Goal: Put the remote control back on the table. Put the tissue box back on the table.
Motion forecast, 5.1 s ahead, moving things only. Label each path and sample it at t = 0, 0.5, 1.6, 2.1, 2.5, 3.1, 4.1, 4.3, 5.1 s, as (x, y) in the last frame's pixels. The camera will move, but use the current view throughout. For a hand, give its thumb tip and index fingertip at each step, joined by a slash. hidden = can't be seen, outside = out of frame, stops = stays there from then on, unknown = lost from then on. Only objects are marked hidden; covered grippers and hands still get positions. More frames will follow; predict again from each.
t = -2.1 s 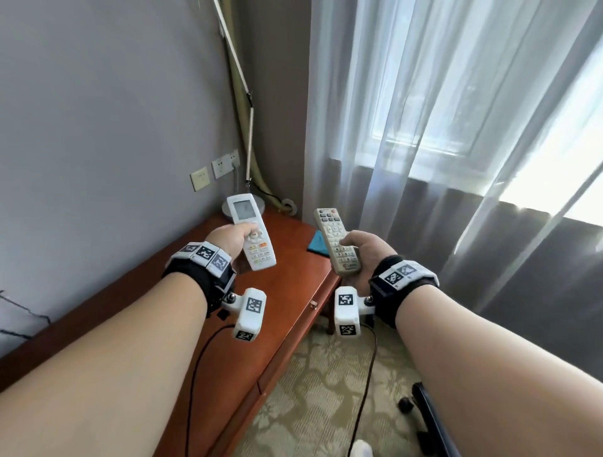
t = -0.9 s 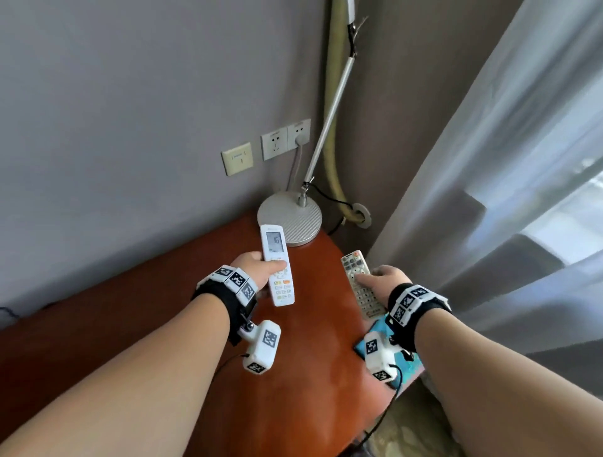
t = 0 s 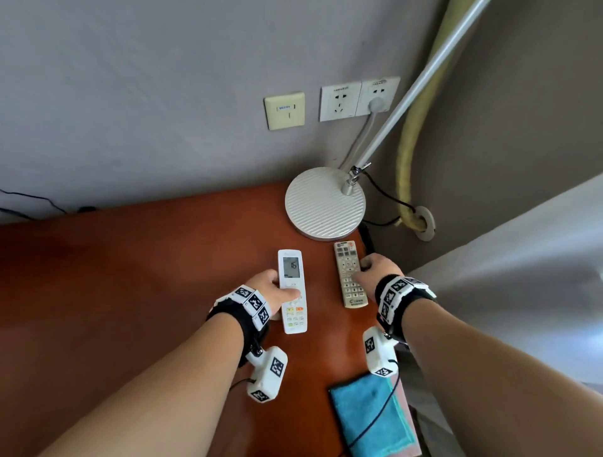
white air-conditioner remote: (293, 291) (305, 291) (322, 291) (322, 291) (322, 291) (322, 291) hidden hidden hidden
left hand: (299, 295)/(293, 287) (298, 290)/(299, 287) (300, 279)/(281, 261) (195, 222)/(172, 182) (30, 312)/(22, 227) outside outside outside outside
right hand: (354, 272)/(360, 264) (354, 278)/(358, 262) (346, 268)/(357, 251) (305, 242)/(332, 207) (178, 339)/(235, 285) outside outside outside outside

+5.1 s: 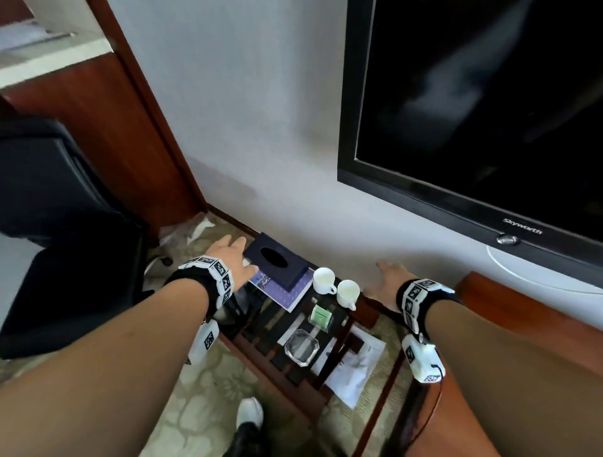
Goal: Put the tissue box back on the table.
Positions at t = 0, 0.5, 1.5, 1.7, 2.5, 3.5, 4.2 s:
dark blue tissue box: (276, 261) (276, 261) (276, 261) (276, 261) (276, 261) (279, 245) (334, 218)
left hand: (254, 263)/(238, 234) (262, 221)/(261, 200) (223, 201)/(228, 184) (227, 198)/(232, 185) (249, 230)/(244, 236) (264, 224)/(255, 228) (306, 193)/(304, 177)
right hand: (363, 288)/(378, 260) (324, 266)/(346, 250) (265, 257)/(286, 254) (264, 242)/(286, 235) (283, 269)/(299, 274) (296, 252)/(296, 260) (355, 245)/(359, 257)

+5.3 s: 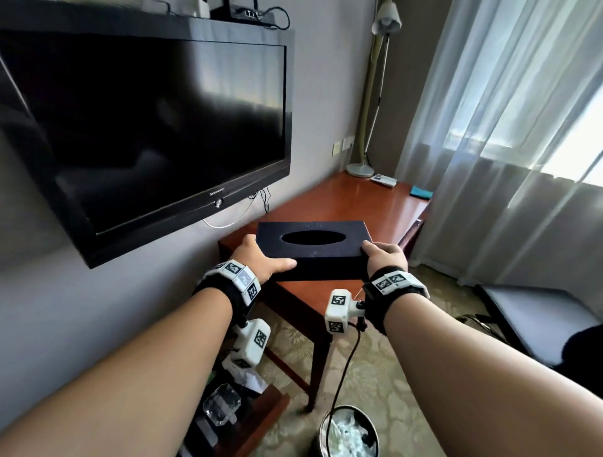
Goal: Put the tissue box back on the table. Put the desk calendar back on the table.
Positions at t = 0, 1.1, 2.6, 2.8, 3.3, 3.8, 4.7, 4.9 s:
dark blue tissue box: (314, 248) (278, 222) (252, 230) stops
left hand: (295, 263)/(261, 243) (270, 225)/(240, 229) (246, 238)/(223, 233) (243, 238)/(220, 233) (235, 237)/(217, 243) (238, 236)/(219, 236) (184, 306)/(146, 298) (166, 385)/(119, 380)
right hand: (364, 241)/(369, 245) (306, 212)/(311, 212) (264, 227)/(263, 210) (263, 226)/(261, 209) (263, 225)/(260, 208) (268, 220)/(265, 208) (251, 282)/(241, 256) (245, 324)/(233, 296)

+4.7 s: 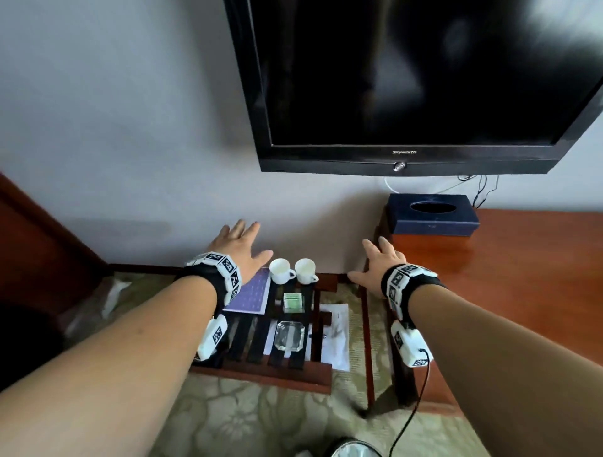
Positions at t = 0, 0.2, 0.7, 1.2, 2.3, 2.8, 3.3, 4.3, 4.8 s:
purple desk calendar: (249, 292) (249, 292) (249, 292) (249, 292) (249, 292) (236, 289) (233, 287) (218, 232) (230, 265)
left hand: (269, 248)/(255, 219) (220, 294)/(207, 263) (154, 270)/(149, 245) (143, 270)/(141, 251) (188, 252)/(184, 254) (206, 279)/(198, 288) (205, 281)/(199, 281) (196, 199)/(194, 189) (193, 224)/(179, 204)
right hand: (349, 273)/(366, 238) (311, 306)/(329, 270) (240, 281)/(260, 251) (212, 289)/(232, 270) (230, 278)/(245, 275) (240, 304)/(256, 300) (239, 302)/(254, 298) (226, 198)/(250, 190) (229, 219)/(253, 234)

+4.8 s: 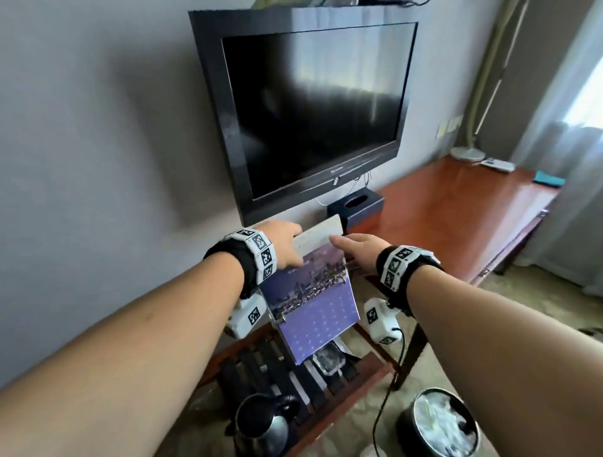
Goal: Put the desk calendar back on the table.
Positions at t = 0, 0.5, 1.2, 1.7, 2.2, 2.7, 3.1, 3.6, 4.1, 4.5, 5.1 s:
purple desk calendar: (309, 294) (421, 301) outside (580, 260) outside outside outside (595, 146) (545, 148) (506, 152) (467, 142)
left hand: (299, 259)/(289, 246) (422, 265)/(420, 252) outside (600, 222)/(598, 215) outside outside outside (590, 109)/(582, 122) (540, 115)/(539, 126) (503, 120)/(498, 133) (458, 119)/(456, 130)
right hand: (328, 237)/(333, 246) (470, 226)/(461, 255) outside outside outside outside outside outside (574, 116)/(568, 125) (523, 122)/(517, 131) (483, 106)/(474, 118)

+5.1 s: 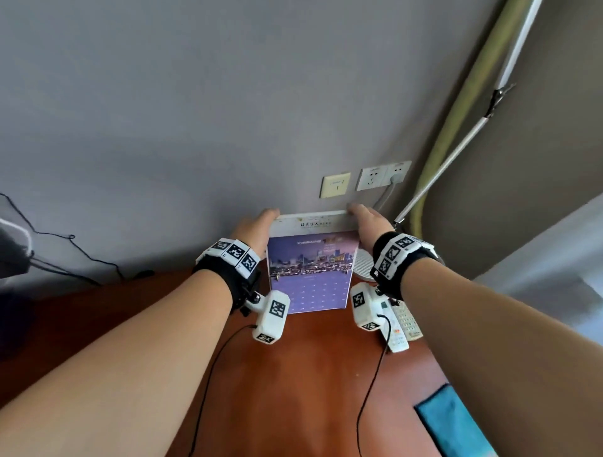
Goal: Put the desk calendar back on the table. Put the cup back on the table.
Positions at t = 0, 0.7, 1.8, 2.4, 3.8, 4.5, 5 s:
purple desk calendar: (312, 262) (310, 243) (313, 245) (309, 238) (309, 238) (309, 238) hidden
left hand: (280, 210)/(280, 231) (291, 184)/(285, 205) (289, 186)/(281, 212) (239, 197)/(230, 235) outside/(82, 358) unknown
right hand: (348, 202)/(345, 214) (350, 177)/(349, 193) (350, 181)/(347, 200) (363, 186)/(370, 200) outside/(479, 413) unknown

